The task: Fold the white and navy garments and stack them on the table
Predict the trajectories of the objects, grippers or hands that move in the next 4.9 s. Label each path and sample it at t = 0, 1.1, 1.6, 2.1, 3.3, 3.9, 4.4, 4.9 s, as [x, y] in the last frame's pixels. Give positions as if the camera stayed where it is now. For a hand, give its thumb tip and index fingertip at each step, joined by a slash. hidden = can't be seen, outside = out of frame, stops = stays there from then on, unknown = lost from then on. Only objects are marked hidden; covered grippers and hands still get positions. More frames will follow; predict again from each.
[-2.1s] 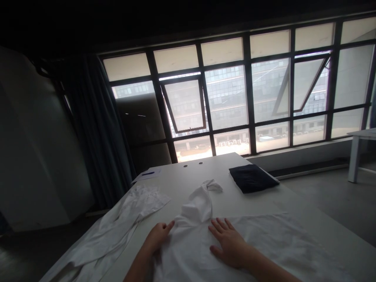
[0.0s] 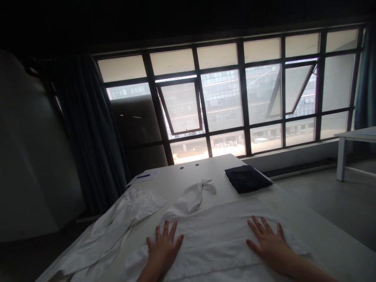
white long-sleeved shirt: [216, 249] [208, 239] [214, 236] [212, 237] [208, 223] [212, 218] [212, 221] [212, 223]
left hand: [181, 236]/[175, 222] [175, 262]/[173, 241] [171, 245]/[168, 228] outside/[187, 263] [199, 272]/[204, 273] [158, 234]/[164, 232] [190, 277]/[195, 248] [158, 256]/[172, 238]
right hand: [249, 240]/[248, 223] [238, 245]/[234, 229] [261, 219]/[264, 208] [280, 240]/[284, 239] [270, 209]/[270, 211] [284, 203]/[286, 204] outside [253, 214]/[252, 217]

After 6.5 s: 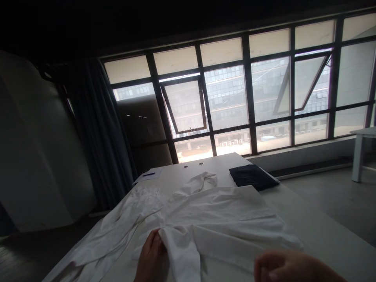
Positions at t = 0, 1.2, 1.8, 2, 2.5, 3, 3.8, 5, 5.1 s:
white long-sleeved shirt: [217, 221] [217, 223] [217, 227] stops
right hand: [265, 278]/[259, 279] [257, 241]/[263, 242] [257, 242]/[265, 251] [253, 256]/[249, 252] [251, 251]/[243, 235] [260, 232]/[255, 218] [255, 240]/[249, 223] [258, 235]/[252, 222] [258, 235]/[252, 222]

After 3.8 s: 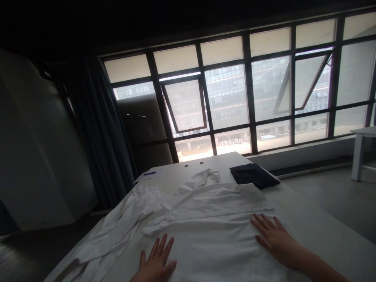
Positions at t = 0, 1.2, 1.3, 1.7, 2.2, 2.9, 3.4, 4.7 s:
left hand: [172, 262]/[171, 239] [154, 255]/[145, 257] [155, 253]/[146, 256] [154, 259]/[154, 243] [150, 281]/[149, 247] [187, 260]/[182, 235] outside/[174, 256] [178, 251]/[174, 232]
right hand: [256, 237]/[250, 221] [258, 232]/[252, 220] [258, 232]/[252, 220] [258, 233]/[252, 220] [264, 251]/[254, 222] [253, 264]/[242, 231] [267, 237]/[261, 224] [208, 258]/[207, 232]

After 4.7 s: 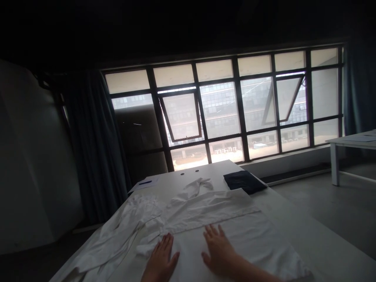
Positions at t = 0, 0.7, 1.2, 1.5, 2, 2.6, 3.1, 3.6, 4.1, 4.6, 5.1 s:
white long-sleeved shirt: [213, 232] [212, 234] [212, 235] [213, 233] [214, 235] [213, 233] [214, 236] [214, 250] [215, 248] [214, 251] [216, 256]
left hand: [178, 252]/[173, 236] [175, 256]/[177, 243] outside/[184, 250] [222, 261]/[220, 237] [181, 266]/[178, 245] [215, 257]/[221, 239] [175, 264]/[172, 245] outside/[164, 272] [213, 237]/[211, 224] [179, 239]/[172, 228] [198, 267]/[198, 243]
right hand: [205, 256]/[203, 233] [258, 247]/[256, 229] [259, 251]/[250, 234] [216, 254]/[209, 237] [257, 231]/[254, 219] [220, 250]/[212, 235] [257, 231]/[257, 218] [275, 261]/[271, 242] [213, 230]/[208, 225] [246, 219]/[248, 208] [240, 239]/[236, 226]

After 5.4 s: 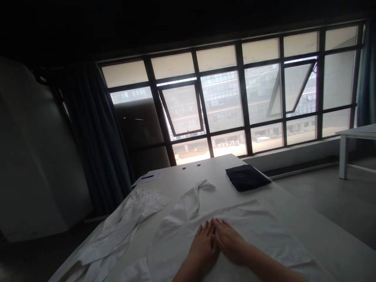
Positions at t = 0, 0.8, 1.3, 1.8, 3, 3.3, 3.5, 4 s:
left hand: [218, 242]/[216, 224] [171, 235]/[161, 224] [170, 234]/[161, 224] [203, 228]/[200, 217] [161, 229]/[153, 222] [161, 227]/[153, 222] [160, 228]/[153, 223] [161, 229]/[163, 224]
right hand: [214, 237]/[211, 222] [199, 238]/[197, 221] [228, 219]/[230, 206] [251, 212]/[254, 201] [239, 219]/[235, 203] [192, 251]/[190, 232] [208, 241]/[207, 223] [254, 217]/[252, 207]

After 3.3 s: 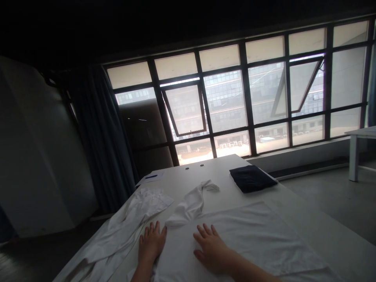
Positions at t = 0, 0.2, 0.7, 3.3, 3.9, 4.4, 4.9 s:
left hand: [164, 228]/[156, 222] [164, 229]/[157, 223] [165, 229]/[167, 224] unknown
right hand: [197, 253]/[194, 233] [213, 243]/[211, 225] [260, 219]/[258, 209] [214, 215]/[213, 214] [214, 216]/[212, 214] [214, 217]/[211, 216] [213, 219]/[211, 218]

